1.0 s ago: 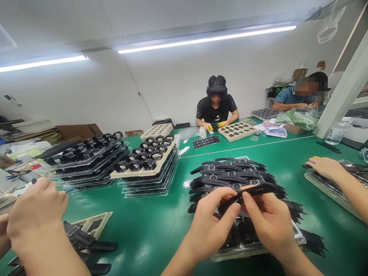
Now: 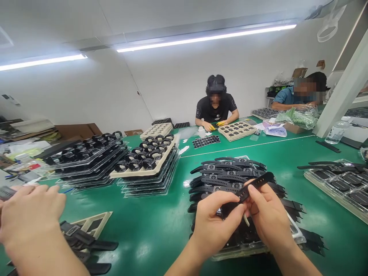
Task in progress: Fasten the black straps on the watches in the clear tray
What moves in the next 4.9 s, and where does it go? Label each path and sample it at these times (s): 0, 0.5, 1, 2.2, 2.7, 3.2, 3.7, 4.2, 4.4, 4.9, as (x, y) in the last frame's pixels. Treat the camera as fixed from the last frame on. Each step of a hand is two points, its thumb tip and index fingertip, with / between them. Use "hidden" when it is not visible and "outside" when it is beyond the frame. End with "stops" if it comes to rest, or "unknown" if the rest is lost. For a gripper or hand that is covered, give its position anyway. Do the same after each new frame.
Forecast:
black watch with perforated strap: (239, 199) (238, 199) (226, 202) (230, 204) (227, 194) (225, 193) (226, 193) (226, 188) (226, 188) (228, 185)
left hand: (241, 207)/(242, 205) (239, 206)/(238, 206) (224, 193)/(219, 191) (224, 214)/(223, 201) (221, 201)/(223, 192) (224, 198)/(222, 192) (224, 201)/(223, 196) (218, 195)/(224, 193) (217, 194)/(225, 199) (219, 193)/(223, 187)
right hand: (248, 185)/(244, 186) (247, 187)/(241, 188) (235, 211)/(228, 188) (237, 210)/(233, 200) (230, 189)/(225, 193) (233, 187)/(229, 186) (232, 183)/(229, 183) (233, 185)/(228, 186) (231, 185)/(227, 187) (234, 183)/(231, 183)

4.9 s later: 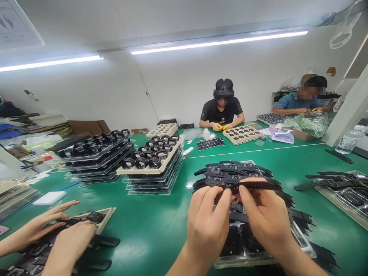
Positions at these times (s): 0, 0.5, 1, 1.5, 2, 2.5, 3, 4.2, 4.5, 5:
black watch with perforated strap: (235, 189) (233, 194) (233, 195) (229, 195) (225, 203) (225, 207) (221, 211) (225, 228) (221, 233) (222, 242)
left hand: (225, 197)/(229, 190) (230, 203)/(231, 204) (229, 197)/(230, 203) (228, 191)/(220, 193) (225, 198)/(220, 186) (217, 204)/(212, 197) (221, 205)/(217, 196) (223, 233)/(221, 214) (224, 244)/(218, 217) (234, 258)/(224, 235)
right hand: (242, 188)/(238, 187) (239, 189)/(234, 192) (239, 193)/(231, 192) (238, 196)/(226, 191) (236, 198)/(221, 187) (241, 201)/(230, 200) (234, 219)/(220, 192) (232, 230)/(216, 204) (235, 233)/(217, 227) (225, 243)/(213, 242)

